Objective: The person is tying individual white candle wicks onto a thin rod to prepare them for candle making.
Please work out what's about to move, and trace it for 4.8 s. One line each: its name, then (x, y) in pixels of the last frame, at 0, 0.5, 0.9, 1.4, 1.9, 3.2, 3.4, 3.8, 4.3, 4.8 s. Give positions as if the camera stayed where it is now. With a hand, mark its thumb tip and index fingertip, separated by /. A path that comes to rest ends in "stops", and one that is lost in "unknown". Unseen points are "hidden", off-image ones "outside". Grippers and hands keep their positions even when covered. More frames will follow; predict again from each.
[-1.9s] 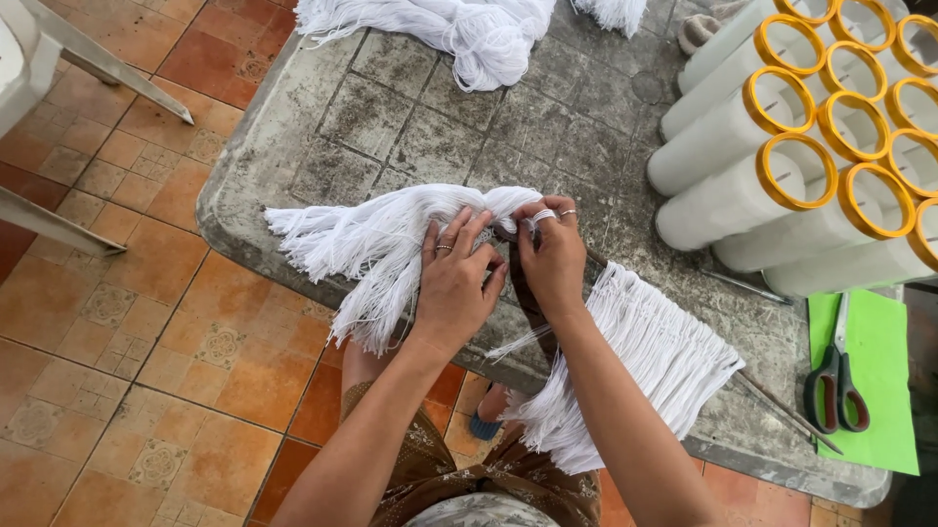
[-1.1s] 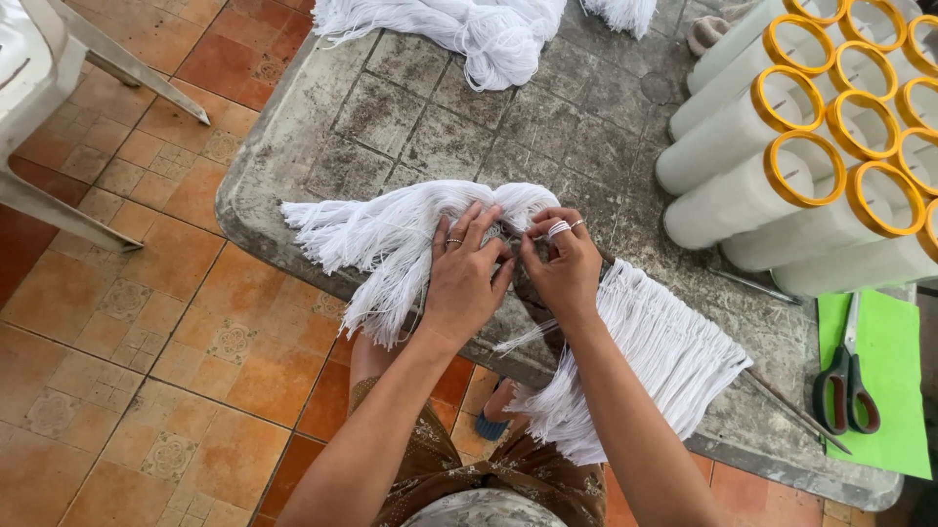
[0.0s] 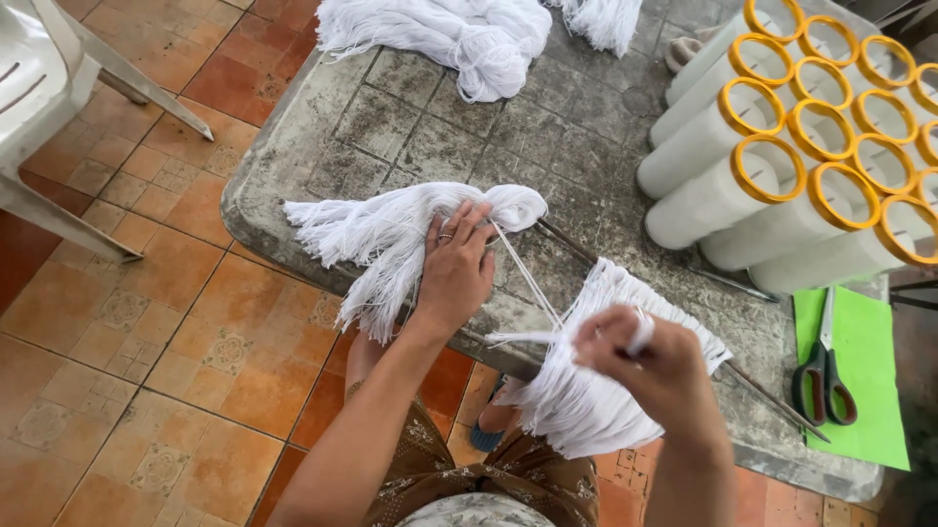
small bunch of looped white wicks: (639, 334) (690, 308) (772, 315) (567, 292) (551, 294) (603, 304) (626, 341) (668, 366) (663, 345) (634, 341)
white wick strand: (531, 278) (605, 322) (615, 306) (518, 287) (498, 296) (554, 319) (556, 336) (558, 389) (622, 355) (604, 341)
left hand: (491, 256)/(496, 232) (582, 335)/(603, 321) (489, 293)/(491, 275) (511, 287)/(502, 280) (475, 297)/(460, 297) (545, 331)/(543, 328) (556, 372)/(556, 371) (611, 386)/(620, 372) (633, 403)/(616, 390) (600, 348)/(610, 347)
right hand: (557, 358)/(581, 358) (622, 323)/(636, 298) (736, 293)/(738, 297) (520, 307)/(522, 291) (513, 298)/(514, 294) (553, 321)/(553, 311) (561, 352)/(560, 337) (618, 380)/(625, 374) (616, 348)/(624, 342) (602, 346)/(596, 349)

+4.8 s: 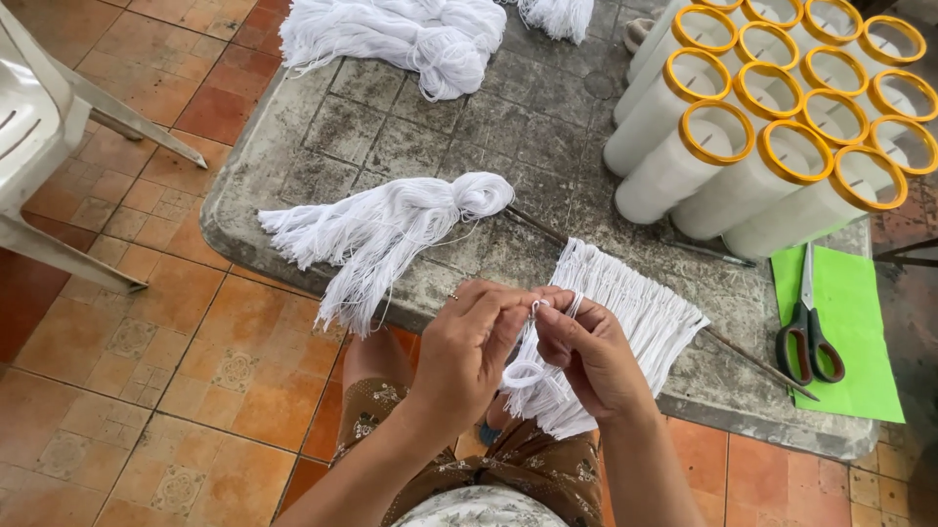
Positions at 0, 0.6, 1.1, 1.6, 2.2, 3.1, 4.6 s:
small bunch of looped white wicks: (573, 306) (561, 304) (562, 309) (555, 325) (547, 313) (642, 269) (591, 409)
white wick strand: (536, 306) (515, 311) (517, 314) hidden hidden hidden hidden
left hand: (522, 309)/(535, 309) (488, 290)/(495, 301) (517, 317)/(512, 326) (535, 345)/(539, 348) (521, 319)/(510, 322) (446, 284)/(431, 301) (474, 244)/(480, 229)
right hand: (542, 313)/(539, 318) (546, 305)/(527, 321) (508, 331)/(507, 332) (580, 276)/(537, 252) (582, 273)/(540, 257) (671, 236)/(633, 256) (545, 431)/(549, 456)

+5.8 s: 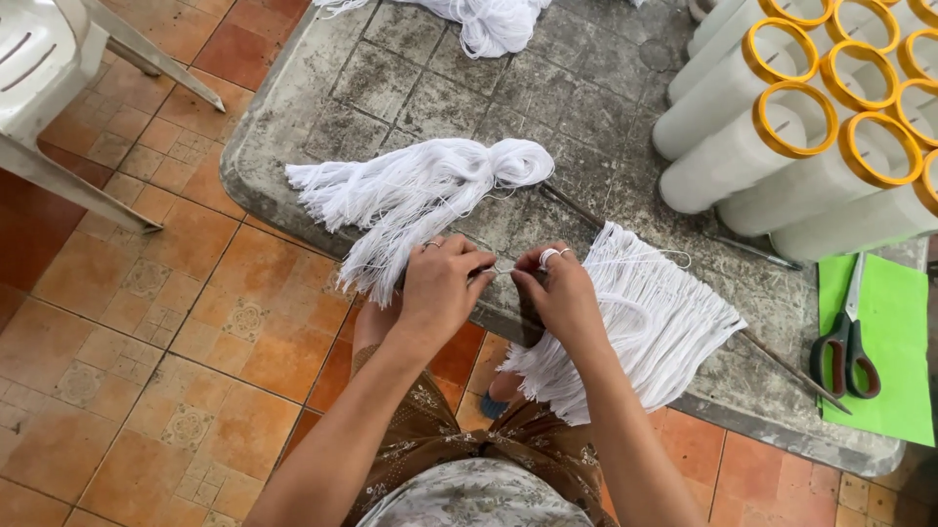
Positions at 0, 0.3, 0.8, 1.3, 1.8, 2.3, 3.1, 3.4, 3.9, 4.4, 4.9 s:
small bunch of looped white wicks: (548, 259) (552, 260) (551, 262) (550, 263) (545, 254) (686, 248) (570, 270) (585, 303) (619, 322) (625, 313) (611, 306)
white wick strand: (500, 271) (505, 267) (509, 269) (504, 258) (509, 260) (566, 259) (518, 287) (522, 324) (494, 368) (574, 313) (574, 302)
left hand: (487, 279)/(493, 267) (495, 283)/(491, 262) (497, 269)/(491, 273) (487, 238)/(483, 231) (500, 259)/(490, 258) (503, 282)/(520, 295) (509, 296)/(513, 291) (521, 355)/(522, 365) (562, 325)/(565, 317) (568, 317)/(556, 320) (569, 312)/(570, 304)
right hand: (511, 275)/(521, 269) (512, 278)/(526, 277) (518, 281)/(526, 277) (519, 280)/(527, 276) (502, 278)/(517, 267) (611, 231)/(629, 249) (521, 288)/(520, 275) (509, 321)/(512, 303) (551, 331)/(556, 322) (560, 312)/(569, 302) (577, 303)/(567, 309)

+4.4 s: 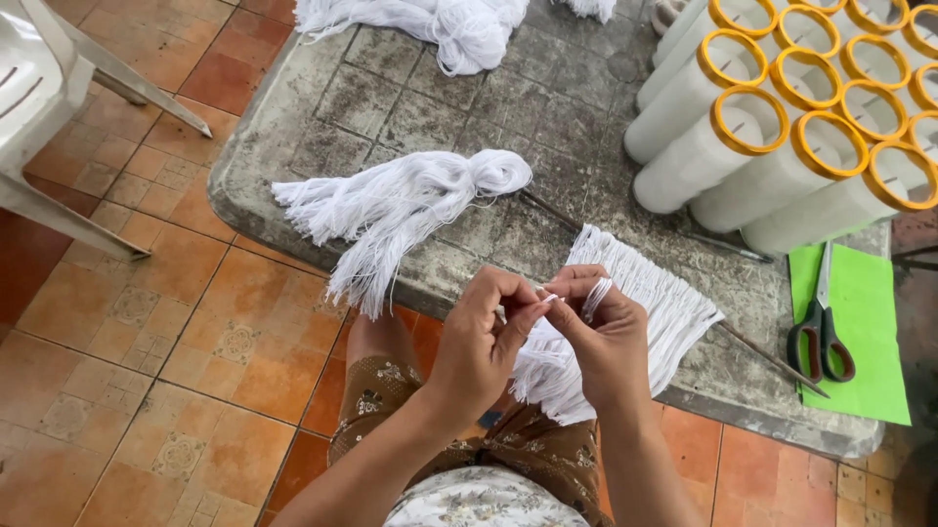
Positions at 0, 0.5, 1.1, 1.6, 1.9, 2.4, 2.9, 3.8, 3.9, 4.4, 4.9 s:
small bunch of looped white wicks: (596, 297) (584, 291) (564, 289) (569, 295) (561, 287) (581, 287) (564, 297) (615, 286) (619, 304) (505, 192) (545, 248)
white wick strand: (548, 299) (547, 289) (531, 301) (520, 295) (518, 290) (531, 312) hidden hidden hidden hidden hidden
left hand: (541, 302)/(531, 306) (541, 296)/(542, 289) (526, 295)/(527, 295) (501, 283)/(500, 291) (516, 294)/(515, 305) (521, 300)/(517, 322) (568, 314)/(551, 303) (514, 299)/(513, 336) (490, 249)/(476, 285) (441, 191)/(459, 153) (445, 204)/(468, 200)
right hand: (535, 299)/(544, 290) (552, 291)/(543, 297) (542, 292)/(529, 305) (542, 299)/(531, 303) (517, 305)/(511, 296) (529, 305)/(530, 298) (596, 274)/(540, 241) (707, 256)/(678, 262) (818, 263)/(797, 289) (480, 214)/(484, 198) (509, 273)/(513, 275)

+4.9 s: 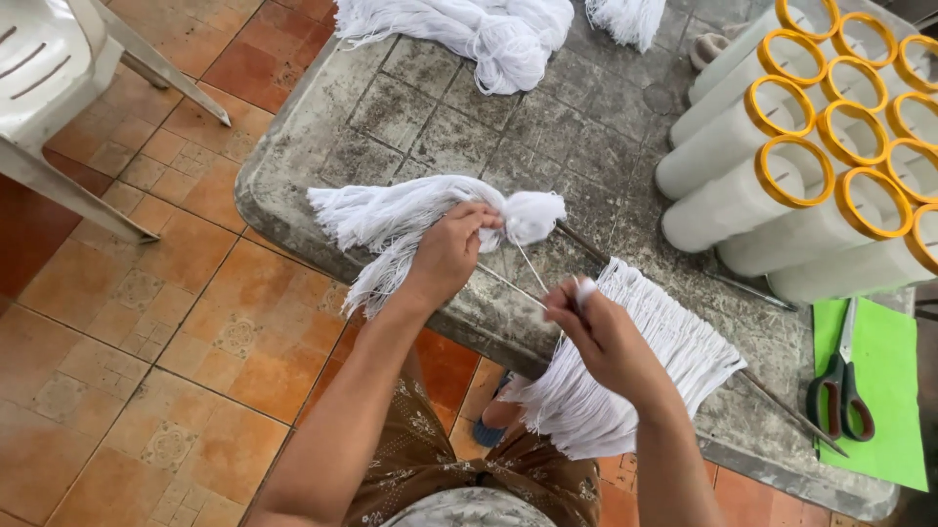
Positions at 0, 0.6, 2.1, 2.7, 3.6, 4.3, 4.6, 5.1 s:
knotted bundle of white wicks: (425, 222) (435, 218) (431, 214) (429, 219) (428, 217) (435, 205) stops
small bunch of looped white wicks: (585, 293) (598, 257) (562, 220) (560, 226) (685, 454) (750, 301) (782, 314) (652, 324)
white wick strand: (525, 271) hidden hidden hidden (553, 292) (608, 306) (591, 316) (550, 320)
left hand: (478, 232)/(502, 230) (519, 245)/(509, 232) (497, 252)/(505, 242) (497, 255)/(503, 243) (494, 241)/(501, 214) (519, 295)/(524, 286) (477, 285)/(482, 280) (486, 301)/(472, 303)
right hand: (546, 314)/(549, 316) (566, 261)/(579, 266) (544, 224)/(545, 216) (538, 233)/(547, 229) (685, 440)/(673, 468) (720, 293)/(728, 286) (785, 306)/(772, 298) (677, 303)/(679, 336)

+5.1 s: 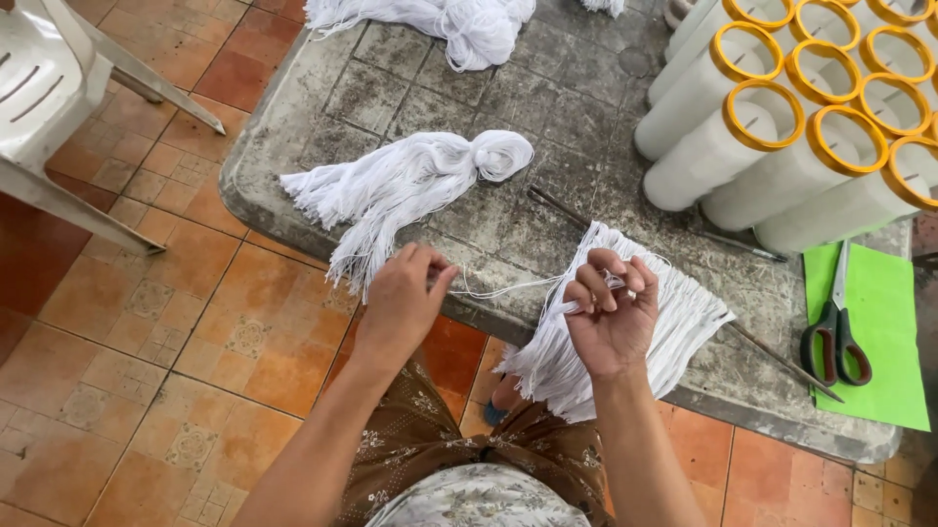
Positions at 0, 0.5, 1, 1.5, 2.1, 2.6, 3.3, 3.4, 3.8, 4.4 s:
small bunch of looped white wicks: (613, 284) (507, 280) (520, 306) (513, 272) (503, 275) (530, 286) (698, 269) (622, 268) (563, 291) (600, 310)
white wick strand: (513, 288) (467, 284) (484, 293) (478, 278) (456, 273) (475, 277) (526, 262) (522, 281) (514, 311) (496, 363)
left hand: (455, 276)/(442, 279) (457, 277)/(451, 272) (478, 288)/(489, 289) (431, 268)/(416, 234) (446, 273)/(452, 269) (458, 264)/(475, 256) (434, 269)/(435, 272) (471, 286)/(472, 284) (505, 345)/(509, 351) (547, 322)/(546, 315)
right hand: (637, 261)/(639, 293) (469, 297)/(476, 292) (482, 304)/(483, 302) (479, 286)/(481, 277) (452, 277)/(464, 278) (471, 294)/(486, 295) (643, 255)/(651, 260) (554, 279)/(599, 312) (508, 310)/(505, 292) (544, 325)/(548, 317)

